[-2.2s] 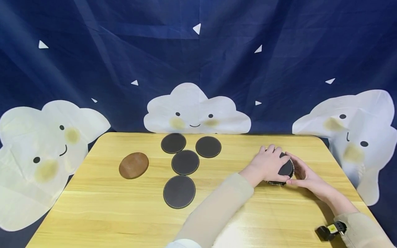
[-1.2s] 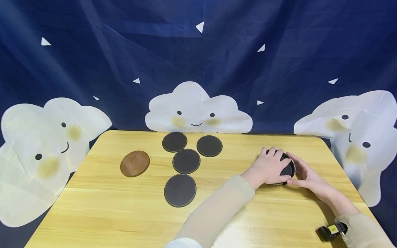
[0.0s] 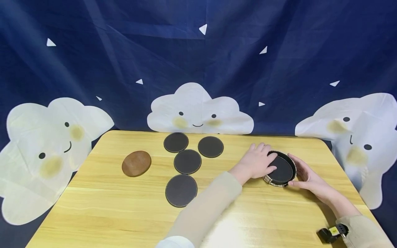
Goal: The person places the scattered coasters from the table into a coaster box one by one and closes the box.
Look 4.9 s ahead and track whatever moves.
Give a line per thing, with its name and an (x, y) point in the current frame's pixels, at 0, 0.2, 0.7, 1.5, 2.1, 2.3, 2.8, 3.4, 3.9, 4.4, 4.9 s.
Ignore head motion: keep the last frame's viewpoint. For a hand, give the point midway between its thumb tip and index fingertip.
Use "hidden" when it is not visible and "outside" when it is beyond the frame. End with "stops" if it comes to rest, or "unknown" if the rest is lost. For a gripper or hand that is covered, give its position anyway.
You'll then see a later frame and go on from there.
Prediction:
dark round stitched coaster: (211, 147) (211, 147) (211, 147) (211, 147) (211, 147) (211, 147) (211, 146) (211, 146) (212, 146) (219, 146) (230, 149)
left hand: (277, 162) (269, 159) (250, 154) (233, 146) (223, 144) (223, 145) (222, 145) (221, 146) (222, 146) (229, 146) (241, 151)

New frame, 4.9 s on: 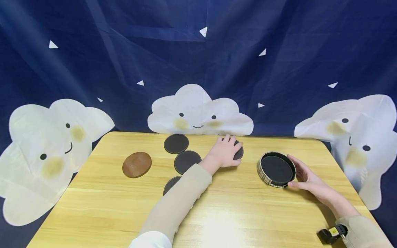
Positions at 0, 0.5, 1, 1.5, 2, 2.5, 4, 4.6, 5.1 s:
dark round stitched coaster: (230, 150) (243, 155) (256, 158) (266, 164) (274, 167) (279, 168) stops
left hand: (241, 152) (254, 158) (267, 162) (278, 169) (285, 172) (292, 173) (292, 174) (283, 175) (269, 175)

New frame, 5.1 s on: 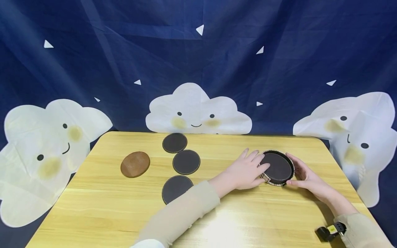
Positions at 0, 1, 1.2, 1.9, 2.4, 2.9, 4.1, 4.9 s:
dark round stitched coaster: (177, 191) (177, 191) (177, 191) (177, 191) (177, 191) (178, 192) (180, 191) (193, 190)
left hand: (267, 173) (230, 184) (224, 186) (205, 192) (194, 195) (191, 196) (192, 195) (205, 194)

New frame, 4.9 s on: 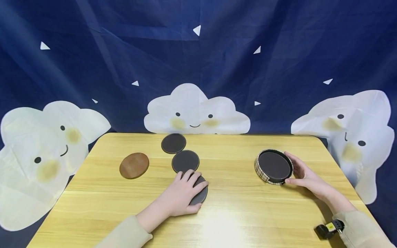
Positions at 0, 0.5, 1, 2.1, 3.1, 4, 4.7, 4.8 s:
dark round stitched coaster: (192, 190) (205, 187) (216, 187) (248, 187) (264, 172) (271, 166) (275, 166) (275, 166)
left hand: (204, 194) (216, 193) (228, 193) (259, 194) (276, 179) (284, 172) (288, 170) (289, 170)

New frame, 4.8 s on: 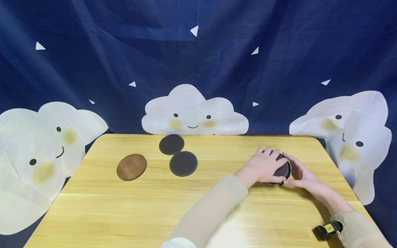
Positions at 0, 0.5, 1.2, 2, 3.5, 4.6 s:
left hand: (287, 171) (287, 171) (285, 173) (282, 171) (234, 154) (204, 155)

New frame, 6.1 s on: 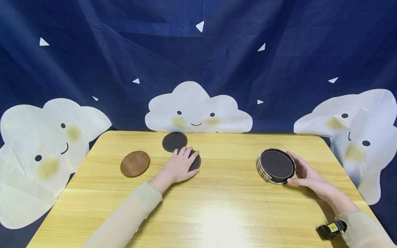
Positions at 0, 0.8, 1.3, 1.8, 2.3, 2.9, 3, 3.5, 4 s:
dark round stitched coaster: (187, 161) (193, 162) (203, 163) (215, 164) (225, 165) (240, 165) (243, 165) (259, 162) (271, 163)
left hand: (198, 162) (204, 164) (214, 164) (226, 166) (235, 169) (251, 169) (254, 168) (271, 166) (283, 168)

